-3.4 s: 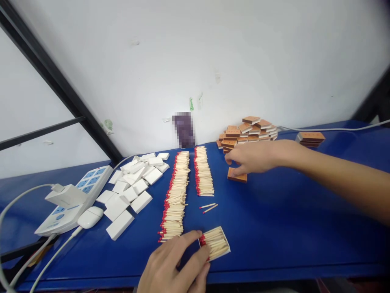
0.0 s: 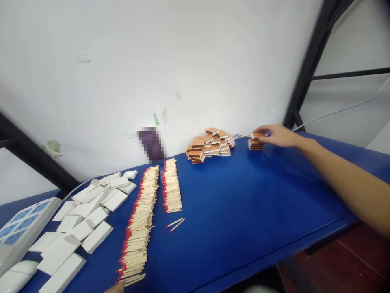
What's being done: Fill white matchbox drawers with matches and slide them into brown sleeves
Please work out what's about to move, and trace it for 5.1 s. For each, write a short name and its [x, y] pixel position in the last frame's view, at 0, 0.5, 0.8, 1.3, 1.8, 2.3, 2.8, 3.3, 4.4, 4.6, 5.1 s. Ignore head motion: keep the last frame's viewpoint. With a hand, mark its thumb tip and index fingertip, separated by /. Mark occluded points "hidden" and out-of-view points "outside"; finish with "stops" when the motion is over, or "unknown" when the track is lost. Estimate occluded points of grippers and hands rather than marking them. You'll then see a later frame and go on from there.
white matchbox drawer: [97, 237] [97, 237] [97, 237] [99, 238] [99, 243] [93, 254] [119, 283] [169, 266] [149, 269] stops
brown matchbox sleeve: [197, 142] [197, 142] [197, 142] [197, 142] [195, 146] [198, 177] [198, 184] stops
white matchbox drawer: [63, 275] [63, 275] [63, 275] [61, 280] [60, 284] [58, 290] outside stops
white matchbox drawer: [58, 254] [58, 254] [58, 254] hidden hidden hidden [37, 287] stops
right hand: [256, 139]/[253, 136] [257, 142]/[252, 136] [253, 138]/[251, 130] [221, 164]/[211, 161] [191, 154]/[186, 149] [197, 184]/[186, 180] [177, 223]/[175, 225] [172, 225]/[175, 228] [173, 221]/[172, 226] [172, 224]/[167, 229] [171, 231]/[164, 239]

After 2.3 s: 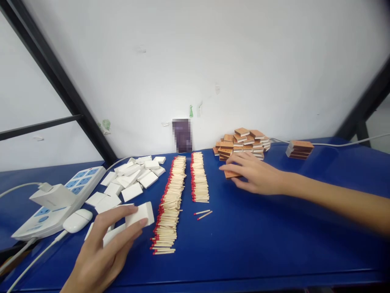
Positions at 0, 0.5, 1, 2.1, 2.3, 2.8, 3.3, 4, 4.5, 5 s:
white matchbox drawer: [140, 216] [163, 246] [208, 247] [197, 241] [197, 241] [199, 244] [199, 246] [207, 244] stops
left hand: [127, 228]/[144, 224] [149, 256]/[155, 256] [206, 239]/[215, 233] [180, 277]/[191, 267] [180, 270]/[198, 268] [188, 264]/[202, 260] [197, 263]/[211, 253] [191, 265]/[217, 254] [196, 263]/[217, 254] [198, 263]/[218, 254]
right hand: [234, 178]/[222, 172] [215, 210]/[211, 212] [208, 211]/[210, 214] [210, 207]/[207, 211] [210, 210]/[203, 213] [209, 215]/[202, 221] [210, 217]/[206, 222] [210, 217]/[206, 222] [209, 213]/[205, 217] [209, 212]/[206, 213]

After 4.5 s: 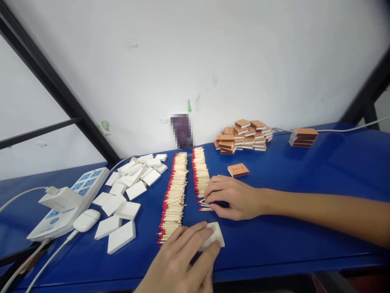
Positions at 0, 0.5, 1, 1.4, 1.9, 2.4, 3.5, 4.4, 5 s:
white matchbox drawer: [211, 237] [211, 236] [212, 237] [212, 236] [213, 238] [217, 241] stops
left hand: [202, 255]/[222, 245] [203, 255]/[222, 245] [204, 254]/[221, 244] [201, 253]/[221, 243] [203, 250]/[211, 232] [205, 250]/[216, 236] stops
right hand: [212, 206]/[209, 210] [212, 205]/[209, 207] [212, 208]/[207, 211] [212, 210]/[207, 212] [210, 212]/[213, 211] [212, 216]/[209, 217] [212, 212]/[210, 215] [213, 200]/[209, 203] [212, 201]/[207, 203]

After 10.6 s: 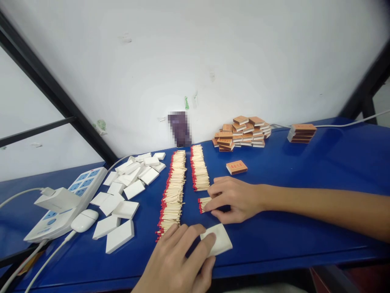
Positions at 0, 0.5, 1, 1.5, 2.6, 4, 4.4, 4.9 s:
left hand: [202, 249]/[214, 239] [203, 249]/[215, 238] [203, 249]/[214, 238] [204, 249]/[214, 239] [200, 250]/[204, 223] [201, 250]/[202, 229] stops
right hand: [213, 211]/[210, 215] [211, 210]/[210, 215] [211, 207]/[209, 211] [211, 205]/[207, 208] [214, 209]/[217, 206] [219, 209]/[224, 211] [219, 211]/[226, 210] [221, 205]/[226, 208]

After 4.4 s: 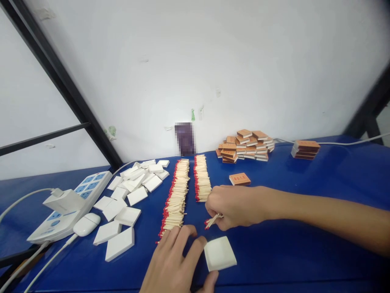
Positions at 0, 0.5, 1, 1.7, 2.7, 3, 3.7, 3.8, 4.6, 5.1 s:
bunch of red-tipped matches: [212, 221] [213, 221] [216, 249] [217, 257] [222, 259] stops
few red-tipped matches: hidden [214, 229] hidden hidden [213, 232] [215, 230] [214, 220] [214, 220] stops
left hand: [204, 265]/[206, 243] [203, 262]/[204, 241] [203, 261]/[204, 241] [206, 261]/[207, 242] [209, 266]/[208, 246] [210, 266]/[210, 248] [210, 268]/[209, 250] [210, 268]/[209, 249] [209, 269]/[209, 249] [209, 267]/[209, 245]
right hand: [223, 223]/[230, 223] [226, 217]/[230, 221] [230, 246]/[240, 248] [224, 256]/[232, 262] [222, 224]/[216, 236] [223, 229]/[225, 234] [217, 222]/[222, 225] [217, 222]/[221, 225] [225, 228]/[228, 228] [224, 224]/[228, 228]

